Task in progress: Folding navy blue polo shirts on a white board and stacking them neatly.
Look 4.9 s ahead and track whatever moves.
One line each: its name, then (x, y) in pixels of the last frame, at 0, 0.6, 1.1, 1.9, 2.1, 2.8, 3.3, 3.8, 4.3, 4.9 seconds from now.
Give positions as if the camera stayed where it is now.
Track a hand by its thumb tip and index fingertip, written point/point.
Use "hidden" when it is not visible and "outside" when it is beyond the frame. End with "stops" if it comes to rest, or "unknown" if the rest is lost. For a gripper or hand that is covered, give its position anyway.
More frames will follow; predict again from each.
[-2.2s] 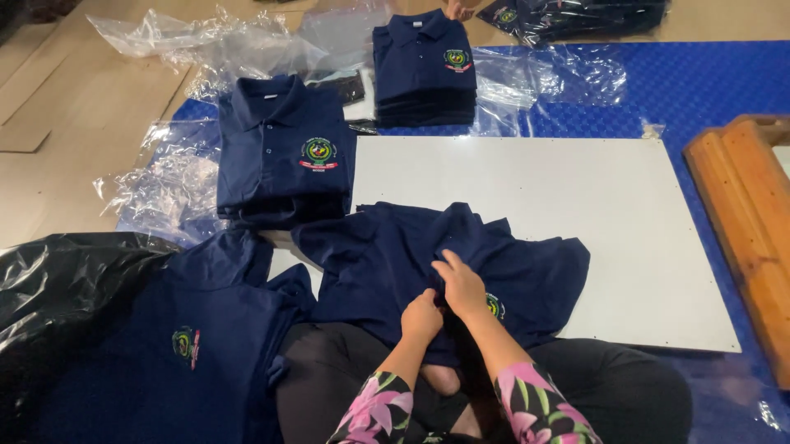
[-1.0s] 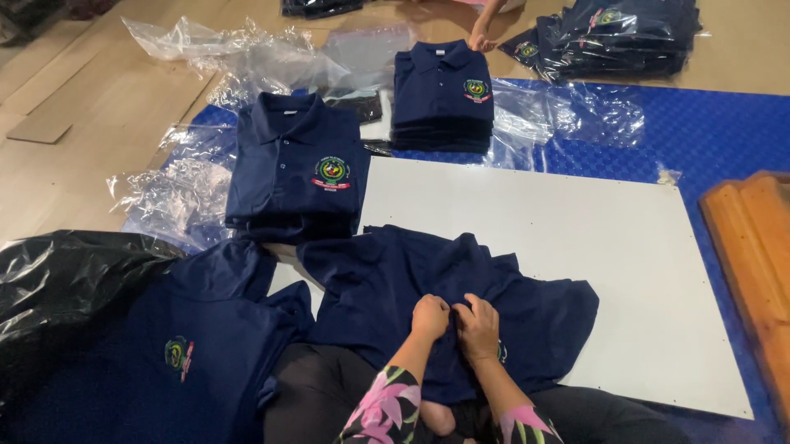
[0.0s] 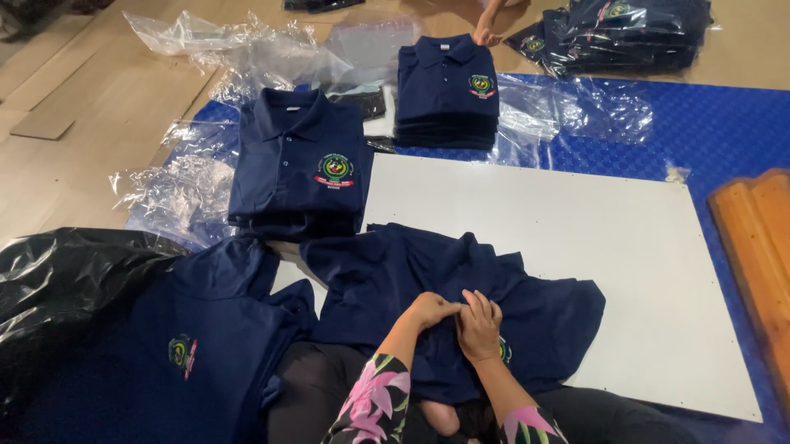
left hand: (462, 307)/(452, 309) (447, 314)/(449, 308) (446, 307)/(447, 303) (452, 304)/(448, 307) (451, 304)/(449, 306) (448, 307)/(448, 302) (459, 323)/(435, 292) (476, 353)/(474, 315) stops
right hand: (456, 308)/(461, 311) (454, 311)/(453, 304) (447, 313)/(458, 312) (451, 314)/(453, 314) (450, 313)/(453, 312) (454, 315)/(456, 312) (505, 292)/(517, 272) (455, 245)/(478, 251) (450, 232)/(462, 237) (487, 252)/(476, 255)

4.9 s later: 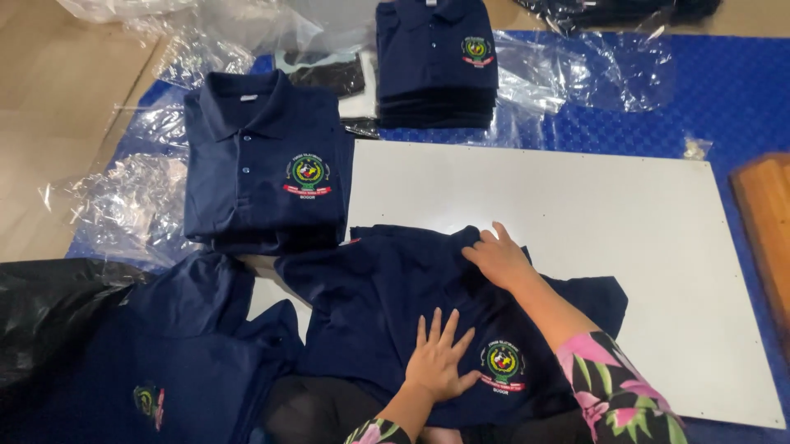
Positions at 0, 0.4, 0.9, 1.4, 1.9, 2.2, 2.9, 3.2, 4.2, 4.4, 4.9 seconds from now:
navy blue polo shirt: (438, 308) (439, 307) (439, 307) (437, 312) (437, 314) (441, 314) (439, 326) (441, 323) stops
left hand: (480, 375)/(474, 329) (480, 374)/(473, 328) (480, 372)/(473, 326) (477, 370)/(467, 328) (469, 304)/(465, 301) (444, 311)/(442, 308) (455, 346)/(441, 316) (418, 318)/(424, 309) (442, 331)/(435, 301) (449, 336)/(440, 298) (446, 330)/(443, 301)
right hand: (487, 254)/(475, 258) (491, 261)/(492, 270) (489, 258)/(504, 260) (510, 263)/(508, 261) (503, 323)/(494, 330) (499, 330)/(501, 327) (474, 358)/(472, 351) (478, 364)/(484, 358) (493, 338)/(498, 334) (495, 335)/(501, 331) (453, 323)/(459, 323)

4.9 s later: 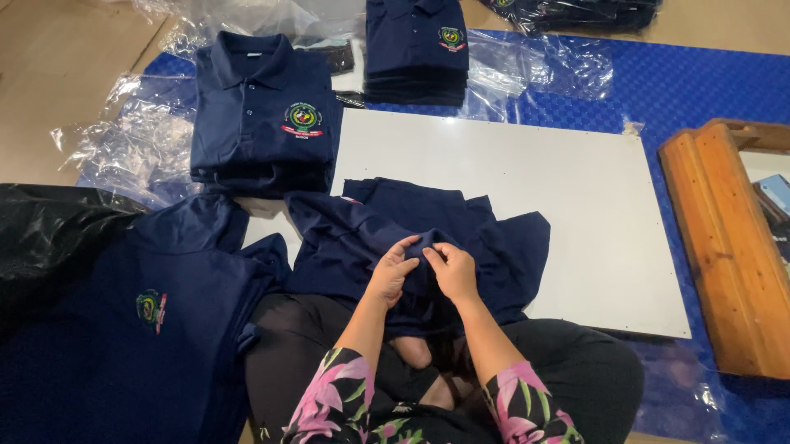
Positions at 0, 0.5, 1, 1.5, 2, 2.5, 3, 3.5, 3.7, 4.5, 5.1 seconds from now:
navy blue polo shirt: (417, 249) (418, 251) (414, 251) (412, 252) (413, 252) (415, 253) (412, 253) (412, 254) (411, 254) (432, 259) (437, 264)
left hand: (418, 261)/(416, 238) (413, 251)/(379, 223) (434, 303)/(435, 291) (435, 303)/(442, 277) (452, 304)/(455, 275) (453, 304)/(455, 276) (453, 306)/(451, 272) (453, 306)/(452, 271) (453, 306)/(451, 271) (458, 304)/(450, 267) (396, 218)/(399, 204)
right hand: (423, 249)/(429, 251) (459, 249)/(478, 233) (461, 254)/(460, 245) (474, 197)/(471, 200) (434, 237)/(454, 239) (436, 210)/(422, 217) (475, 176)/(468, 168) (475, 201)/(470, 201) (472, 195)/(469, 196) (553, 237)/(550, 222) (513, 235)/(516, 234)

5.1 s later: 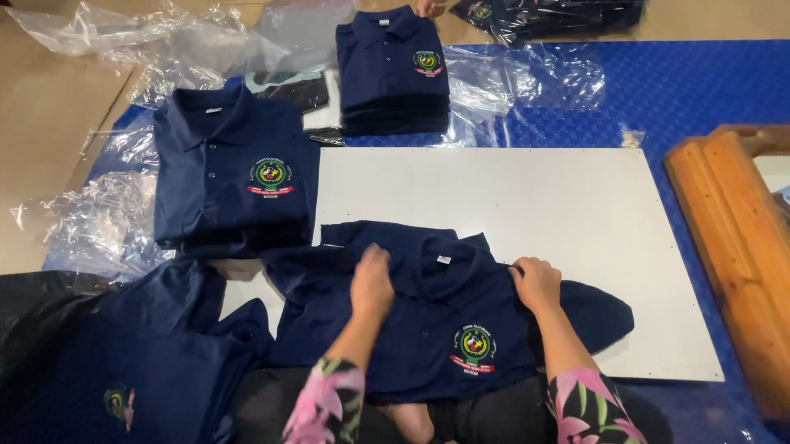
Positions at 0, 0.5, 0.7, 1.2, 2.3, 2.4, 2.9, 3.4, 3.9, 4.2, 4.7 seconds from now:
navy blue polo shirt: (432, 311) (444, 308) (437, 305) (401, 310) (540, 255) (540, 252) (480, 235) (474, 244) (507, 269) (499, 272) (498, 272)
left hand: (383, 267)/(385, 251) (345, 236)/(341, 228) (381, 243)/(374, 239) (383, 361)/(394, 348) (535, 265)/(514, 251) (520, 252)/(510, 249) (315, 287)/(315, 286) (319, 292)/(322, 292) (325, 310)/(326, 301) (338, 300)/(330, 285) (375, 277)/(355, 259)
right hand: (511, 270)/(515, 268) (518, 264)/(524, 264) (513, 268)/(519, 271) (468, 269)/(452, 261) (562, 255)/(583, 236) (561, 252)/(581, 235) (563, 259)/(580, 235) (633, 298)/(652, 304) (729, 361)/(751, 352) (667, 320)/(698, 310) (587, 292)/(603, 285)

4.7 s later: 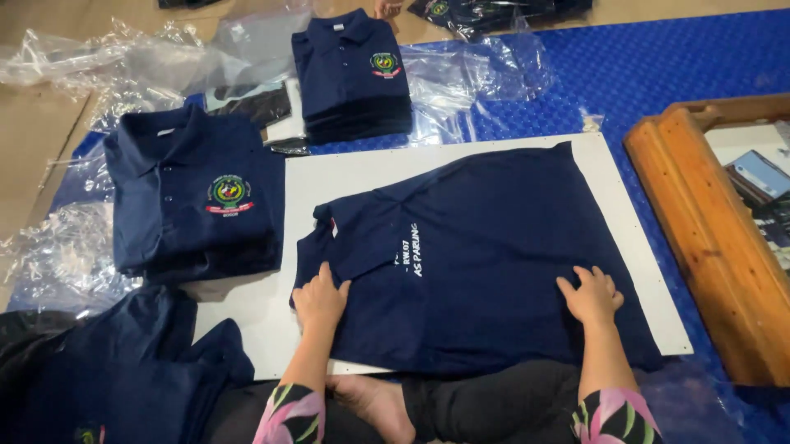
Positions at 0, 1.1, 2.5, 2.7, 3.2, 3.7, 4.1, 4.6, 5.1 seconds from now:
navy blue polo shirt: (469, 265) (463, 264) (443, 243) (442, 234) (444, 229) (451, 224) (451, 216) (449, 217) (448, 231)
left hand: (347, 283)/(325, 267) (330, 239)/(319, 223) (297, 175)/(291, 187) (292, 169)/(282, 175) (333, 185)/(312, 166) (360, 207)/(343, 190) (363, 201)/(353, 184) (367, 313)/(357, 312) (298, 283)/(302, 286)
right hand: (558, 276)/(575, 268) (537, 227)/(547, 211) (574, 134)/(587, 138) (585, 115)/(608, 115) (540, 151)/(558, 124) (518, 180)/(538, 163) (520, 174)/(534, 149) (546, 271)/(561, 251) (571, 266)/(586, 251)

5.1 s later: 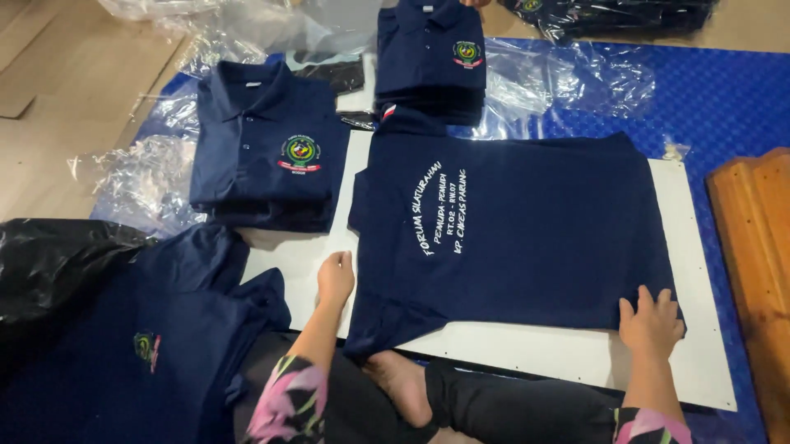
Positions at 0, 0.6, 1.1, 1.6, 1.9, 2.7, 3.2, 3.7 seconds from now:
left hand: (346, 252)/(348, 256) (337, 255)/(337, 272) (342, 272)/(343, 281) (341, 278)/(332, 289) (343, 307)/(366, 289) (358, 329)/(367, 319) (344, 291)/(338, 294) (348, 265)/(344, 259)
right hand: (625, 298)/(644, 286) (651, 313)/(666, 308) (654, 318)/(670, 315) (674, 335)/(682, 347) (656, 338)/(649, 324) (622, 334)/(634, 315) (686, 350)/(680, 340) (658, 285)/(658, 305)

